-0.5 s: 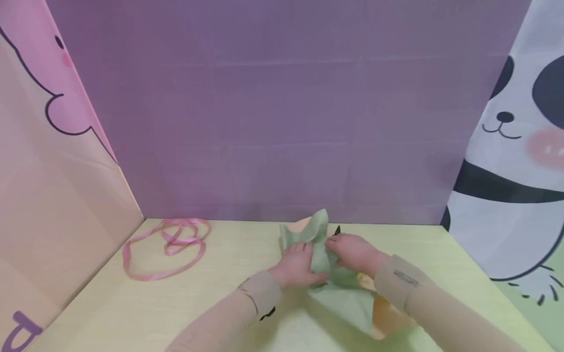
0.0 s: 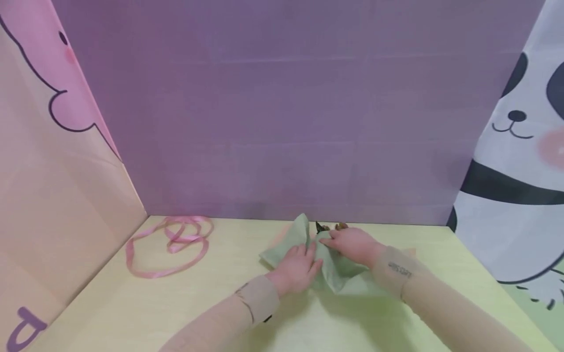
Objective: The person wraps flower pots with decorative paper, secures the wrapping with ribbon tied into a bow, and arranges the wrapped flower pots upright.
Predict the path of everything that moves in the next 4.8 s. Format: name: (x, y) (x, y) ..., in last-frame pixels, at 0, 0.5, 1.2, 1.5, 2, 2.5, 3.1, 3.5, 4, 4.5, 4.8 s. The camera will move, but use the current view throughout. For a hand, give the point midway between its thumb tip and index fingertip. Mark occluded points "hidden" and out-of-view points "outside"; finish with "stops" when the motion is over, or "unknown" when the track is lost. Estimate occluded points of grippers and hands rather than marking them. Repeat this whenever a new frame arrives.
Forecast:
green and peach wrapping paper: (331, 264) (330, 263) (325, 265) (323, 264) (311, 264) stops
small pot of red flowers: (331, 232) (332, 233) (327, 234) (324, 234) (310, 232) (309, 235) (305, 233) stops
left hand: (320, 250) (322, 251) (319, 252) (317, 252) (305, 252) (299, 255) (293, 263) (287, 262) (284, 261) (273, 256) (254, 254)
right hand: (331, 244) (338, 256) (332, 257) (330, 260) (319, 259) (317, 265) (306, 257) (299, 255) (293, 252) (290, 258) (291, 256)

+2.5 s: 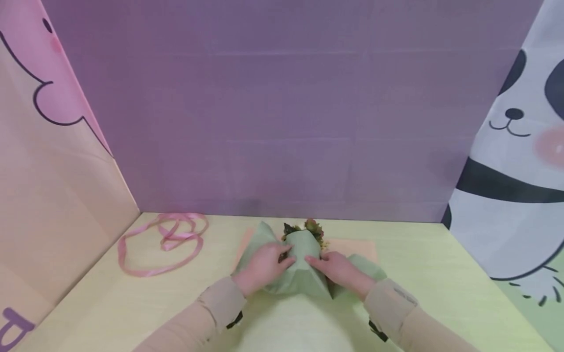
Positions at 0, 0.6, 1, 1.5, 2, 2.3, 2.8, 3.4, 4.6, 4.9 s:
left hand: (296, 253) (289, 261) (283, 260) (280, 259) (269, 254) (250, 252) (239, 267) (240, 274) (241, 271) (237, 279)
right hand: (314, 263) (303, 255) (296, 253) (290, 250) (287, 256) (288, 255) (287, 252) (285, 254) stops

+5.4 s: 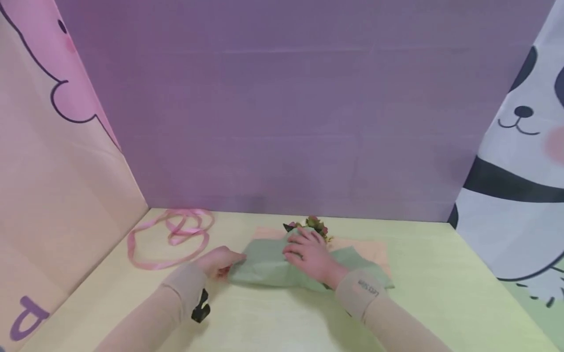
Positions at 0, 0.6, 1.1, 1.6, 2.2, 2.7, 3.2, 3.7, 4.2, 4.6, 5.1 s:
green and peach wrapping paper: (309, 262) (309, 262) (310, 261) (314, 262) (320, 264) (314, 262) (316, 263) (316, 261) (318, 261) stops
small pot of red flowers: (309, 230) (309, 229) (309, 229) (310, 229) (313, 229) (311, 228) (316, 229) (316, 226) (315, 223) stops
left hand: (245, 260) (248, 262) (252, 252) (277, 238) (297, 233) (297, 240) (301, 242) (306, 244) (312, 249) (314, 257) (324, 262)
right hand: (285, 254) (286, 254) (284, 256) (285, 256) (290, 247) (299, 227) (304, 224) unknown

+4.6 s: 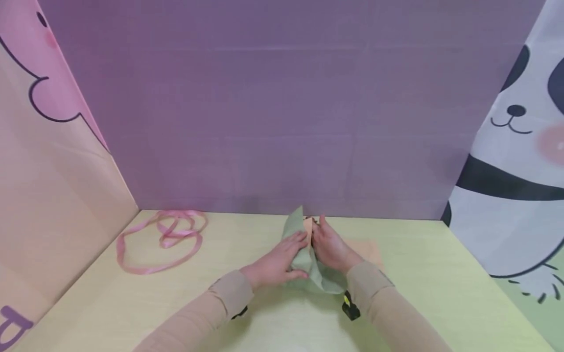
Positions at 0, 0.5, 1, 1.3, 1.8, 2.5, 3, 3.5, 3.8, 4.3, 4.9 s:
green and peach wrapping paper: (314, 262) (317, 263) (313, 261) (312, 262) (313, 260) (322, 259) (323, 258) (324, 258) stops
left hand: (309, 258) (319, 263) (314, 255) (316, 254) (314, 260) stops
right hand: (314, 214) (326, 214) (325, 212) (326, 211) (330, 211) (352, 223) (365, 243) (354, 254) (356, 254) (353, 245) (360, 241)

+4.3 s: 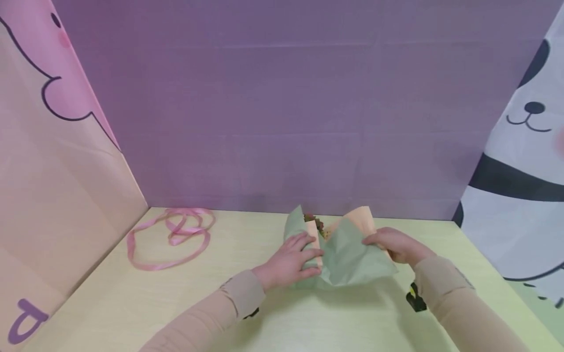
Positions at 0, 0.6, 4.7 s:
green and peach wrapping paper: (332, 254) (333, 254) (299, 248)
left hand: (323, 262) (323, 262) (271, 224)

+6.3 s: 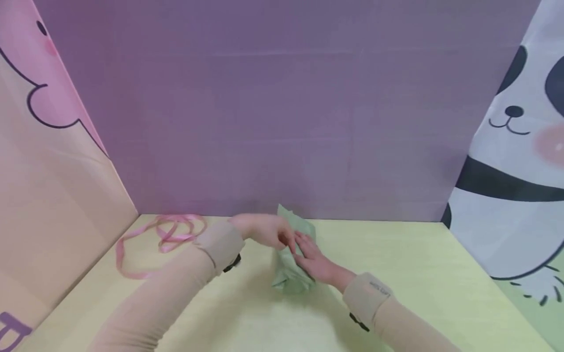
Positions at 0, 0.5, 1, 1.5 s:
left hand: (288, 249) (279, 257) (292, 257) (290, 257)

